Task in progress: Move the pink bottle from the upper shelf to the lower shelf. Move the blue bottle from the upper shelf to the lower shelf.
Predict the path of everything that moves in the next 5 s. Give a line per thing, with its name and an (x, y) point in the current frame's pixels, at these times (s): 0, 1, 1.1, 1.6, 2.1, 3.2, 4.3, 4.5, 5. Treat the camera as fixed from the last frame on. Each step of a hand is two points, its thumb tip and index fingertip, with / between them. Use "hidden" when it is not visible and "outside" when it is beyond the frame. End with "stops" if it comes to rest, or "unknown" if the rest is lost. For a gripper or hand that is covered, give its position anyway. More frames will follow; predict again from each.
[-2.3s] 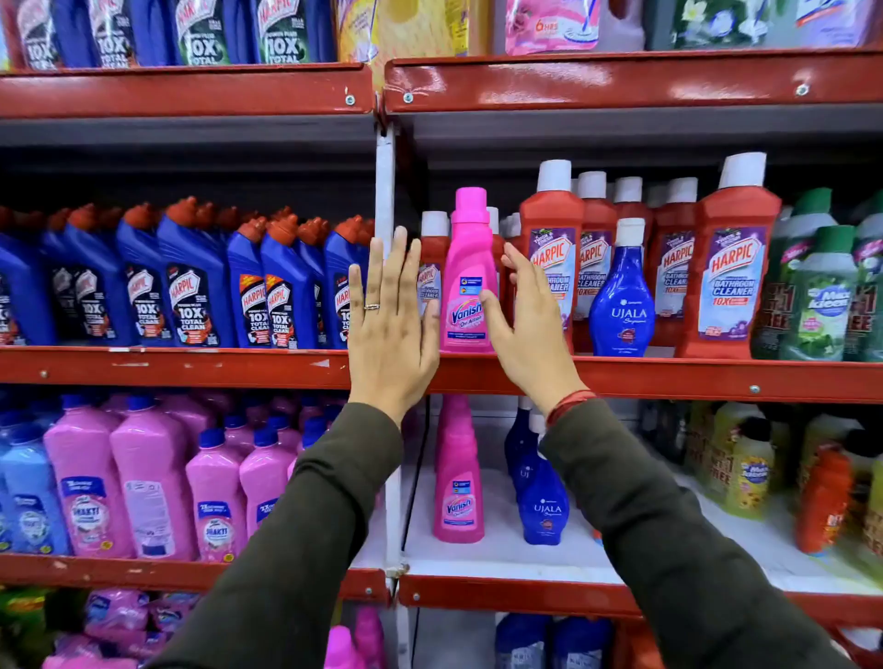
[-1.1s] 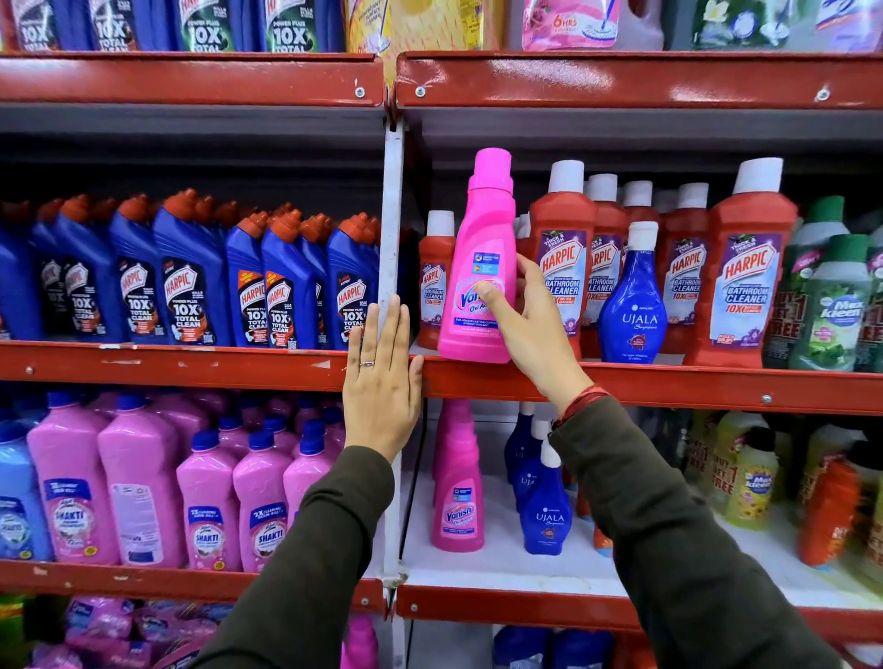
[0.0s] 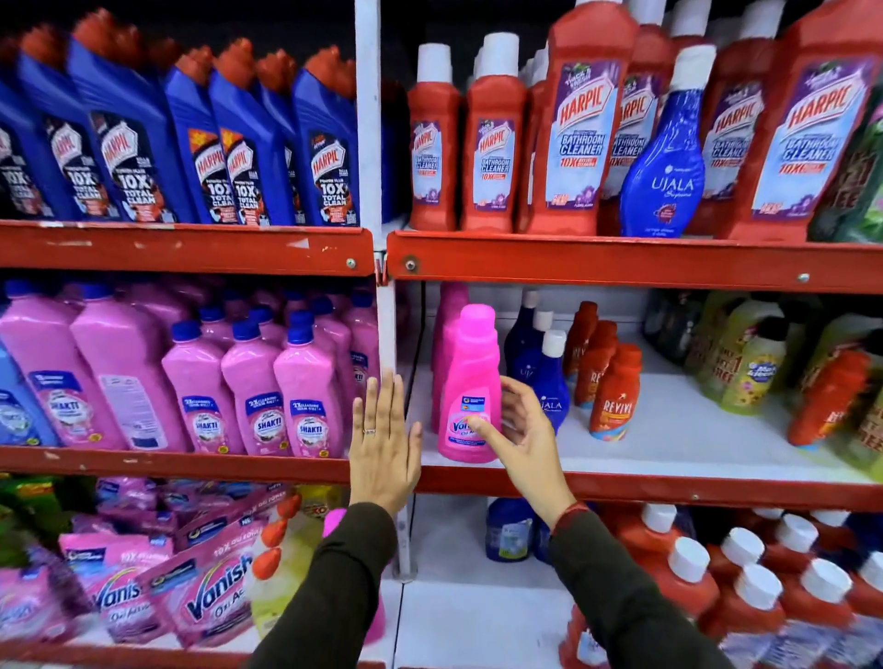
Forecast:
pink Vanish bottle: (470, 388) (458, 406) (465, 399) stops
blue Ujala bottle: (668, 156) (668, 156) (668, 156) (668, 156) (668, 156) (702, 145) (556, 415) stops
left hand: (409, 419)/(387, 372) (413, 425)/(389, 383) (414, 425)/(390, 383) (473, 369)/(450, 315) (551, 249)/(532, 188) (556, 244)/(540, 181) (485, 439)/(457, 401) (485, 444)/(457, 403) (484, 448)/(457, 404)
right hand: (473, 420)/(492, 382) (463, 427)/(482, 394) (476, 420)/(493, 390) (563, 385)/(585, 344) (698, 205)/(738, 158) (719, 158)/(731, 122) (566, 432)/(568, 396) stops

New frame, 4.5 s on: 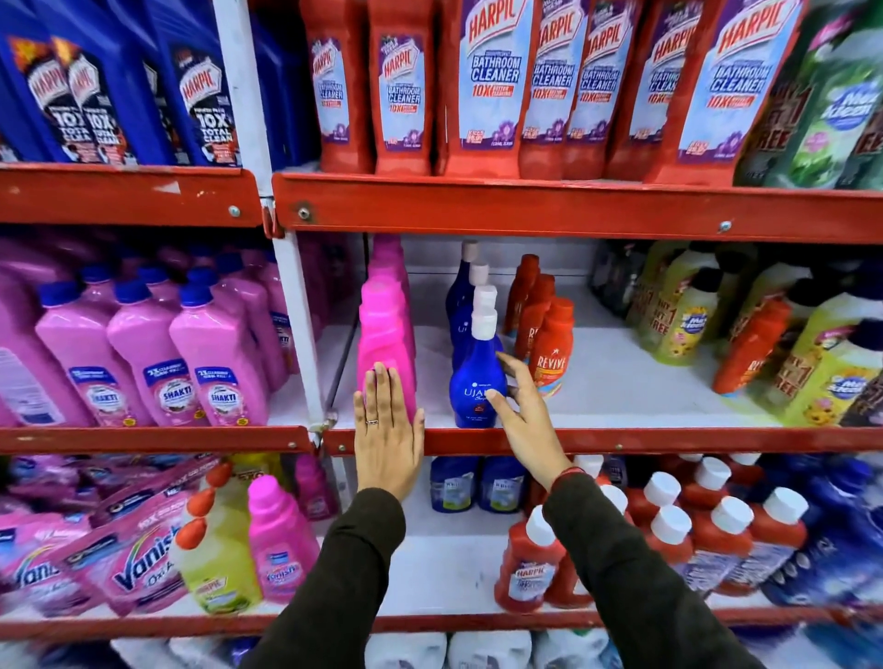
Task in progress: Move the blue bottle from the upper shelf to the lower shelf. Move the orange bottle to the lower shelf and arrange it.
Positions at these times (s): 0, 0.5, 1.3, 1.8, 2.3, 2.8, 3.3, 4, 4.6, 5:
orange Revive bottle: (749, 348) (749, 348) (749, 348) (756, 345) (726, 347) (601, 371) (572, 375) (577, 377) (572, 371) (575, 369)
left hand: (414, 405)/(380, 365) (412, 409)/(379, 366) (512, 404)/(493, 357) (510, 405)/(493, 361) (510, 402)/(495, 357) (512, 402)/(493, 358) (511, 403)/(494, 359) (561, 408)/(544, 354) (570, 384)/(537, 360) (572, 384)/(539, 360)
right hand: (490, 392)/(493, 356) (493, 393)/(496, 356) (672, 373)/(683, 346) (748, 336)/(778, 328) (731, 330)/(746, 318) (601, 344)/(624, 332) (561, 354)/(593, 335) (601, 354)/(601, 342) (601, 377)/(574, 369) (597, 379)/(576, 369)

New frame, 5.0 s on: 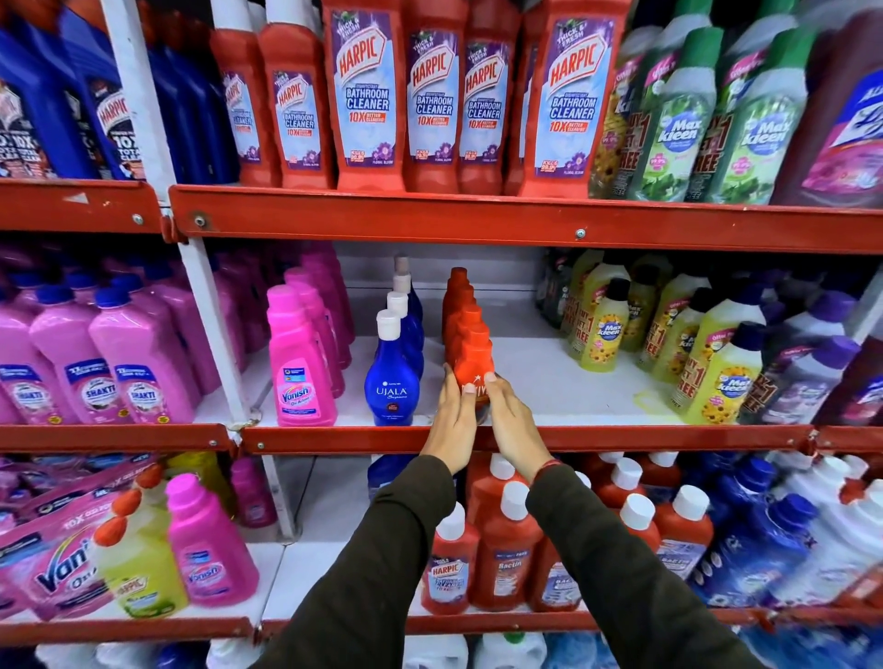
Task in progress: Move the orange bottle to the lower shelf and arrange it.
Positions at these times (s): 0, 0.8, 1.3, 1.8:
left hand: (470, 381)/(449, 361) (362, 367)/(381, 377) (359, 367)/(383, 376) (270, 386)/(274, 360)
right hand: (488, 375)/(480, 369) (419, 375)/(399, 371) (411, 379)/(399, 375) (358, 390)/(355, 377)

